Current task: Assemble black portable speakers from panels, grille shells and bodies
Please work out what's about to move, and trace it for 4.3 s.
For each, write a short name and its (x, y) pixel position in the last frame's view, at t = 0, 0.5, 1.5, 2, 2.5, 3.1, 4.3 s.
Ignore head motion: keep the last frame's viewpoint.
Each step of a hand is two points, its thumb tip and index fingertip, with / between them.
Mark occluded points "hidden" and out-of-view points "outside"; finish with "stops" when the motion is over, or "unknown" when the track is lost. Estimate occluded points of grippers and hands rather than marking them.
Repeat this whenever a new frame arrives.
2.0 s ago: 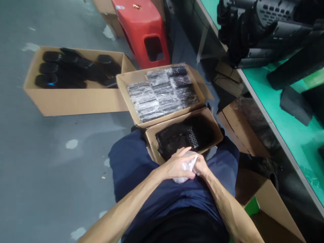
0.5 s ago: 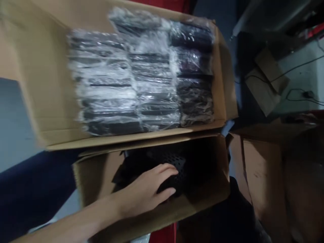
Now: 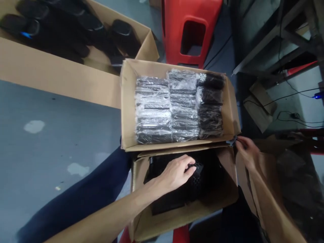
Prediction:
clear plastic packaging bag: (209, 96) (205, 98) (182, 231) (180, 203) (171, 215) (177, 210) (146, 231)
left hand: (193, 168)/(194, 167) (180, 146)/(182, 146) (169, 237)/(158, 217) unknown
right hand: (225, 132)/(226, 128) (208, 106)/(208, 107) unknown

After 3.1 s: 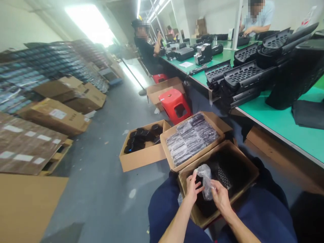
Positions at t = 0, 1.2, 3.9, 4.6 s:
clear plastic packaging bag: (204, 181) (191, 194) (196, 205) (189, 208)
plastic-wrapped pack of black sheets: hidden (216, 182) (203, 180) (201, 183)
left hand: (196, 170)/(197, 174) (193, 187)/(193, 186) (199, 182)/(196, 188) (185, 191)/(182, 190)
right hand: (211, 185)/(206, 182) (212, 189)/(214, 191) (199, 206)/(197, 201) (208, 175)/(210, 170)

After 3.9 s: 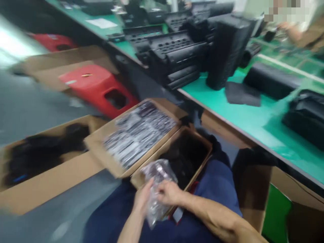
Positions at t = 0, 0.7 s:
clear plastic packaging bag: (154, 202) (148, 209)
left hand: (155, 178)/(154, 185) (140, 194)/(137, 195)
right hand: (159, 201)/(157, 197) (169, 165)/(171, 160)

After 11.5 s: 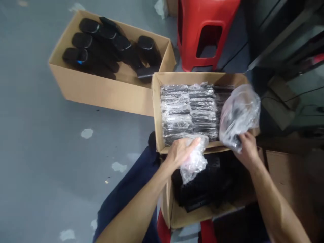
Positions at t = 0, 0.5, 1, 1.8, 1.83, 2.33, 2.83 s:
clear plastic packaging bag: (193, 159) (178, 201) outside (186, 205) (186, 206) (187, 220) (189, 219)
clear plastic packaging bag: hidden hidden hidden (222, 180) (223, 181) (243, 208) outside
left hand: (198, 138)/(187, 151) (190, 184)/(184, 181) outside/(228, 220) (187, 200)/(184, 195) (187, 199)/(185, 196) (192, 209)/(184, 213) (194, 212)/(185, 216)

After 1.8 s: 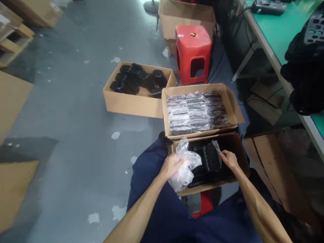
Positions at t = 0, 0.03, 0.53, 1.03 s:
clear plastic packaging bag: (184, 165) (184, 166) (185, 173) (186, 173)
clear plastic packaging bag: (213, 156) (213, 156) (220, 159) (230, 172)
left hand: (184, 160)/(183, 161) (184, 159)/(183, 161) (188, 165)/(183, 170) (189, 167)/(183, 171)
right hand: (219, 154)/(220, 157) (220, 154)/(221, 158) (231, 157)/(231, 159) (250, 164)/(249, 165)

